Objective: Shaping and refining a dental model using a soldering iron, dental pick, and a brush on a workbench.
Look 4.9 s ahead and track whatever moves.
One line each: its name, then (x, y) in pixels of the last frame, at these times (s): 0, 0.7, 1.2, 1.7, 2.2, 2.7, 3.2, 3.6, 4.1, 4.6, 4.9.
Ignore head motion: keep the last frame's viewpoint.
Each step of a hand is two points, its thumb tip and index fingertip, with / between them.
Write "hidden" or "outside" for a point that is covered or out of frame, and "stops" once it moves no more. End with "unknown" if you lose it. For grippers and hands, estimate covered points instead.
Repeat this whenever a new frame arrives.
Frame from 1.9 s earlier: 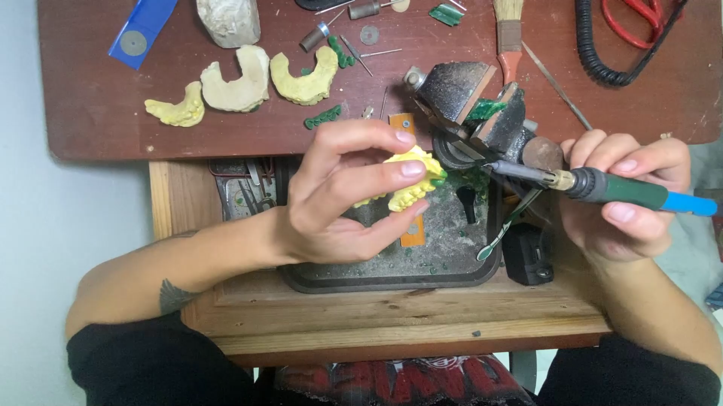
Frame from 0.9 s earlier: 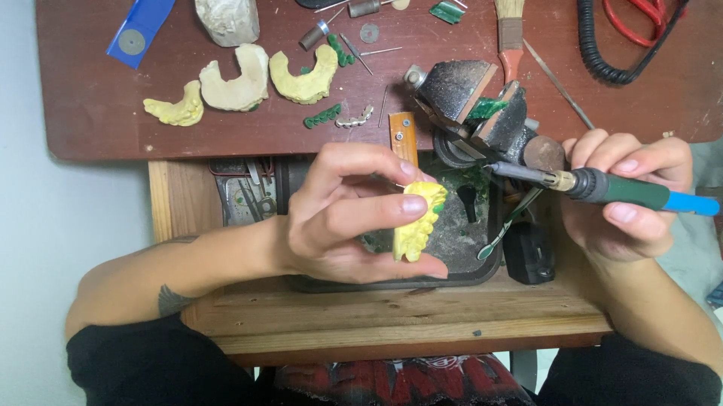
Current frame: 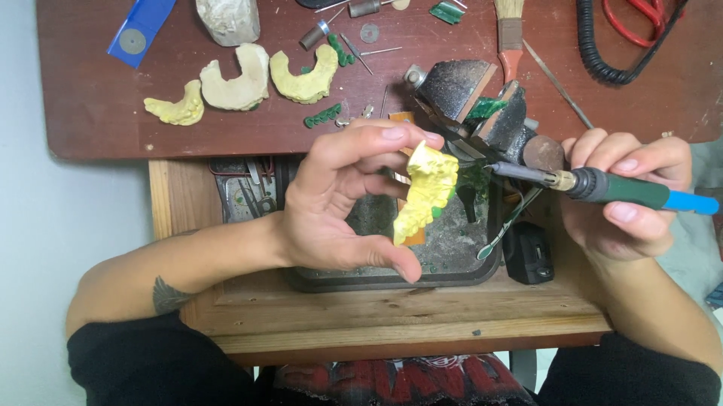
yellow dental model with green wax: (427, 192) (433, 163) (432, 173) (445, 145) (442, 161) (439, 174) (420, 176) (412, 161) (364, 140) (390, 178) (401, 169)
green and blue soldering iron: (606, 187) (623, 178) (608, 174) (607, 174) (600, 214) (570, 221) (597, 222) (603, 221) (606, 208) stops
left hand: (411, 278)/(389, 138) (428, 236)/(424, 164) (429, 191)/(424, 171) (423, 164)/(424, 149) (420, 172)/(422, 160) (427, 198)/(422, 173) (421, 188)/(411, 161) (412, 183)/(399, 145) (399, 163)/(382, 116) (413, 183)/(431, 156) (423, 190)/(440, 116)
right hand: (613, 210)/(627, 174) (622, 199)/(648, 171) (602, 187)/(636, 168) (603, 189)/(639, 168) (590, 232)/(630, 204) (564, 238)/(594, 208) (599, 242)/(622, 207) (605, 240)/(626, 206) (607, 231)/(631, 195) (607, 228)/(626, 194) (613, 231)/(635, 193)

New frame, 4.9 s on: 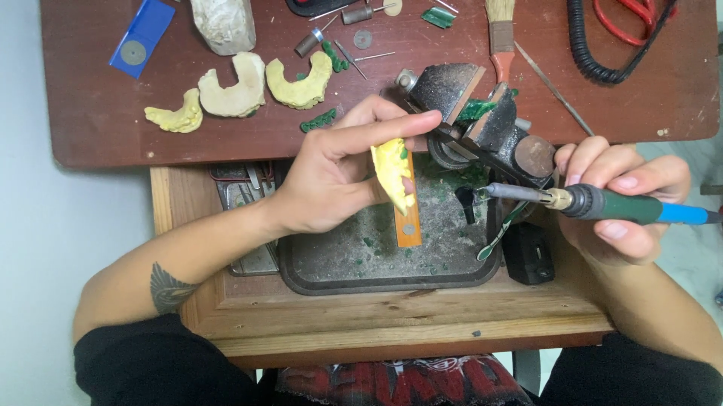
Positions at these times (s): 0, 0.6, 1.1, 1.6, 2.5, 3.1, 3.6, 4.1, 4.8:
yellow dental model with green wax: (392, 171) (398, 221) (399, 222) (405, 196) (412, 194) stops
green and blue soldering iron: (602, 204) (574, 215) (561, 218) (578, 216) (561, 224) stops
left hand: (415, 191)/(428, 119) (420, 259)/(394, 185) (421, 258)/(398, 185) (403, 223)/(418, 164) (400, 191)/(440, 152) stops
right hand: (606, 229)/(626, 190) (567, 235)/(592, 200) (554, 238)/(581, 203) (574, 238)/(601, 200) (555, 245)/(580, 208) stops

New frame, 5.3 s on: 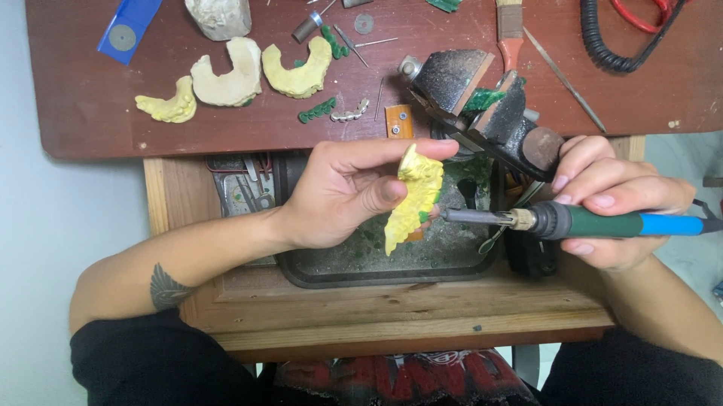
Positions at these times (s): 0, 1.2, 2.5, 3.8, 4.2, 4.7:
yellow dental model with green wax: (416, 196) (420, 216) (420, 219) (412, 156) (419, 161) (420, 162)
green and blue soldering iron: (571, 222) (569, 221) (568, 222) (617, 166) (606, 162) (604, 160)
left hand: (404, 189)/(441, 146) (410, 239)/(439, 161) (411, 241)/(439, 163) (410, 165)/(420, 116) (417, 166)/(425, 128) (418, 166)/(425, 128)
right hand: (566, 243)/(594, 206) (565, 241)/(596, 209) (563, 242)/(593, 210) (616, 181)/(650, 161) (603, 179)/(641, 159) (605, 180)/(640, 158)

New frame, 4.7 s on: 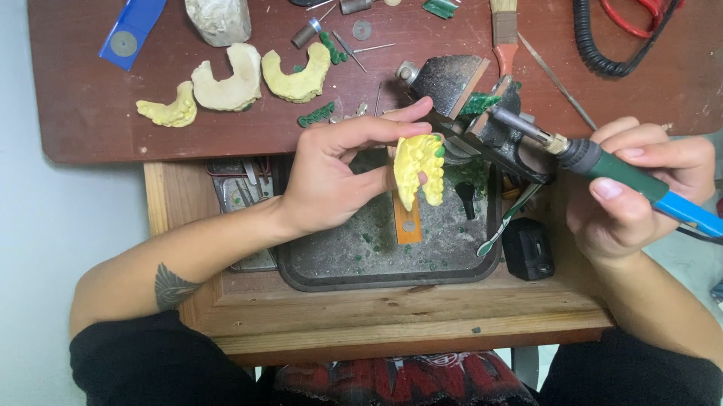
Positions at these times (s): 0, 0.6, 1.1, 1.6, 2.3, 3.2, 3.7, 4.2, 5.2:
yellow dental model with green wax: (418, 165) (420, 169) (422, 172) (421, 173) (420, 173) (411, 148) (410, 134) (423, 137) (427, 132)
green and blue soldering iron: (599, 162) (575, 195) (564, 196) (561, 196) (563, 197) (597, 186) (607, 169) (601, 165) (563, 191)
left hand: (416, 169)/(423, 132) (415, 173)/(420, 136) (416, 176)/(421, 136) (415, 177)/(420, 140) (415, 177)/(420, 140) (404, 150)/(414, 108) (398, 136)/(421, 99) (411, 138)/(422, 90) (415, 128)/(437, 87)
right hand: (600, 182)/(634, 160) (574, 210)/(605, 185) (561, 213)/(589, 187) (561, 214)/(591, 188) (561, 214)/(592, 188) (595, 207)/(626, 176) (607, 186)/(640, 167) (598, 178)/(633, 164) (561, 207)/(588, 178)

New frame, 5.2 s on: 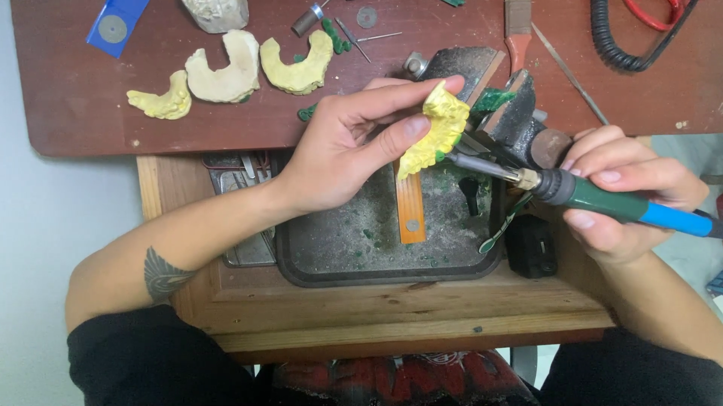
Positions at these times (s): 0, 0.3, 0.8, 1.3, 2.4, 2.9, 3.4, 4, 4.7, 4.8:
yellow dental model with green wax: (437, 130) (438, 130) (438, 130) (439, 131) (437, 133) (438, 141) (438, 142) (439, 152) stops
left hand: (425, 126)/(450, 82) (426, 126)/(448, 82) (425, 127)/(448, 83) (426, 128)/(448, 84) (426, 128)/(448, 84) (425, 137)/(449, 91) (426, 138)/(448, 93) (421, 155)/(440, 110) stops
right hand: (574, 210)/(603, 180) (570, 207)/(601, 180) (568, 208)/(598, 182) (566, 206)/(598, 183) (569, 205)/(600, 179) (572, 208)/(601, 182) (570, 207)/(601, 180) (586, 208)/(619, 181) stops

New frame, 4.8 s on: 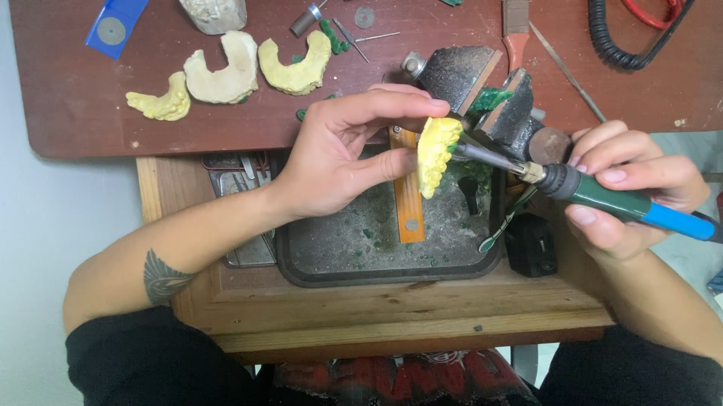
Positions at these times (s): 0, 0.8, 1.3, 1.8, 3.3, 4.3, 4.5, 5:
left hand: (421, 156)/(436, 110) (419, 156)/(434, 110) (419, 154)/(434, 109) (419, 156)/(433, 107) (420, 157)/(430, 102) stops

